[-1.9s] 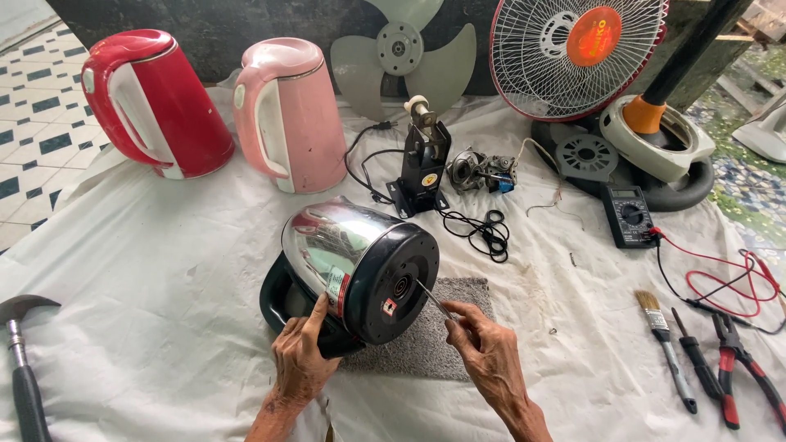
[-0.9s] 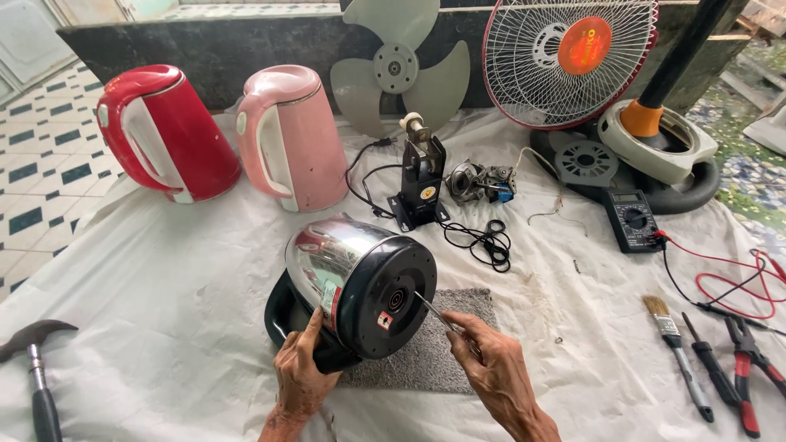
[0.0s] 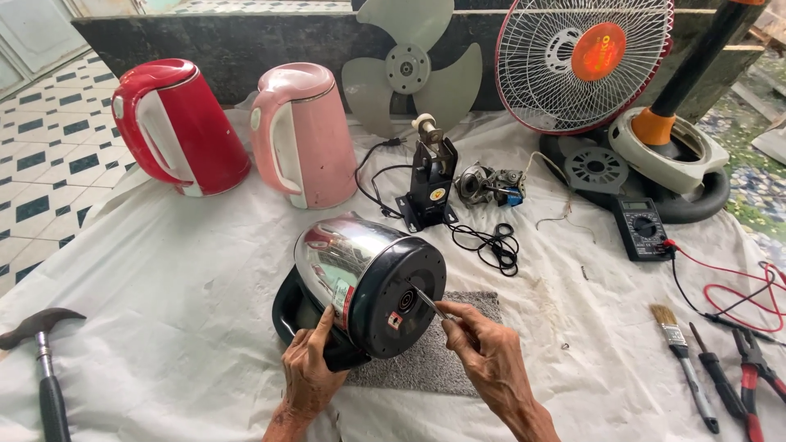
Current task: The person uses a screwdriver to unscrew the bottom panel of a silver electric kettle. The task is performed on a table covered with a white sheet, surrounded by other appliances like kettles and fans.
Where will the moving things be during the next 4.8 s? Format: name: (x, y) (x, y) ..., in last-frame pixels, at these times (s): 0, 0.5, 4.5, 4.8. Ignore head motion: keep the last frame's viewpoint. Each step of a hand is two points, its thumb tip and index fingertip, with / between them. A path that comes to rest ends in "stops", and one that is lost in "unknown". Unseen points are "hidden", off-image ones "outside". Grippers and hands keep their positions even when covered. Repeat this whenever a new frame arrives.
silver electric kettle with black base: (366, 286) (367, 288) (348, 286) (349, 284)
thin screwdriver with clear handle: (440, 314) (440, 314) (477, 341) (477, 341)

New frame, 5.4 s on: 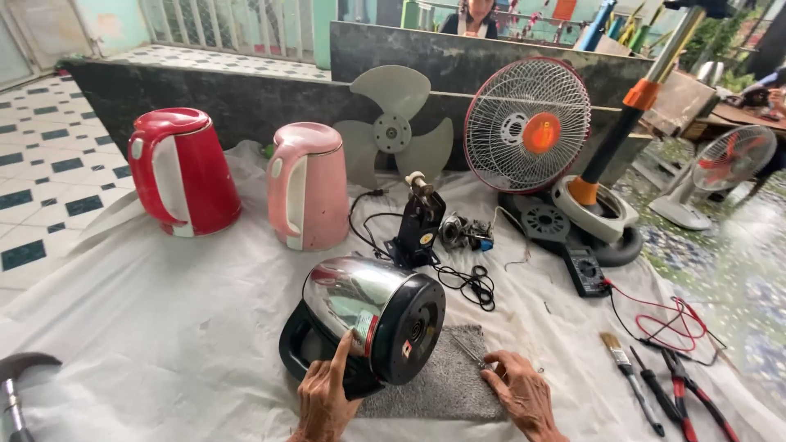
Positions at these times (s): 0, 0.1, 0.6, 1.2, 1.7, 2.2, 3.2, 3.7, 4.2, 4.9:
thin screwdriver with clear handle: (479, 362) (495, 344) (467, 340) (461, 337) (458, 328) (458, 326) (455, 349) stops
left hand: (366, 377)/(344, 332) (363, 376)/(346, 329) (371, 369)/(348, 325) (371, 369)/(348, 328) (370, 371)/(351, 330) (373, 372)/(352, 330) (365, 364)/(340, 321) stops
right hand: (487, 369)/(489, 359) (497, 360)/(498, 351) (469, 352)/(470, 339) (467, 349)/(465, 342) (469, 338)/(462, 337) (471, 338)/(472, 326) (459, 361)/(454, 359) stops

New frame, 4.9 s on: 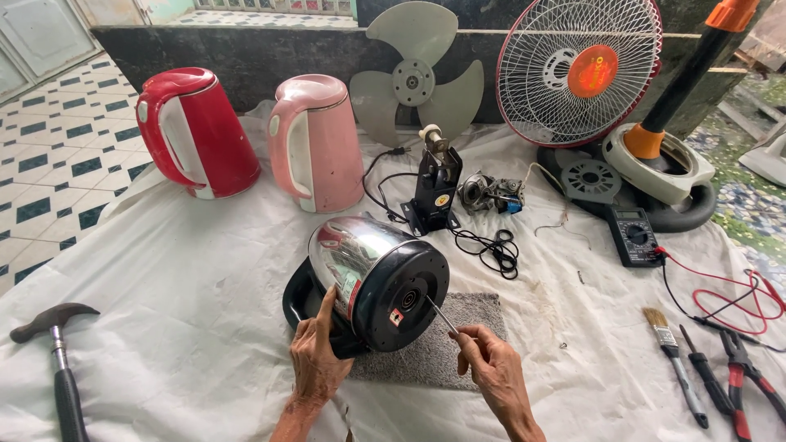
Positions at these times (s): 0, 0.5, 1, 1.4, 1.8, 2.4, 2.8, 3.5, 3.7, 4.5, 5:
right hand: (459, 338)/(450, 338) (457, 341)/(458, 329) (459, 334)/(458, 331) (463, 325)/(455, 328) (459, 332)/(460, 328) (457, 337)/(460, 320) (458, 331)/(458, 331) (457, 327)/(464, 317) stops

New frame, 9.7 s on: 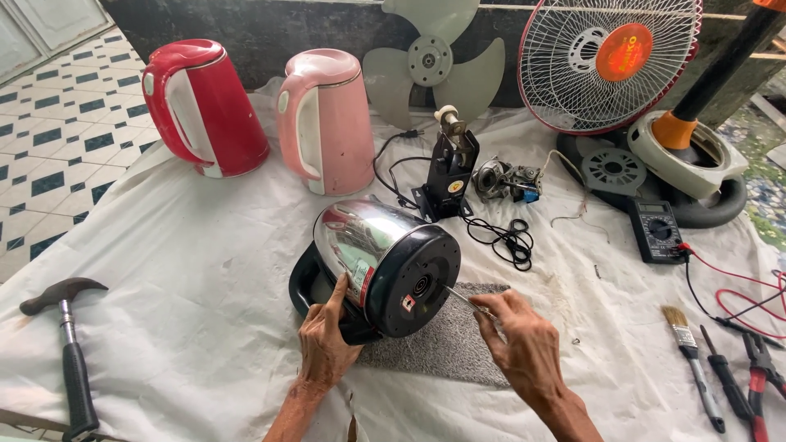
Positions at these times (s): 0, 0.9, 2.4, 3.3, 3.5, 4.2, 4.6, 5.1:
right hand: (481, 319)/(475, 303) (465, 324)/(470, 306) (478, 326)/(478, 313) stops

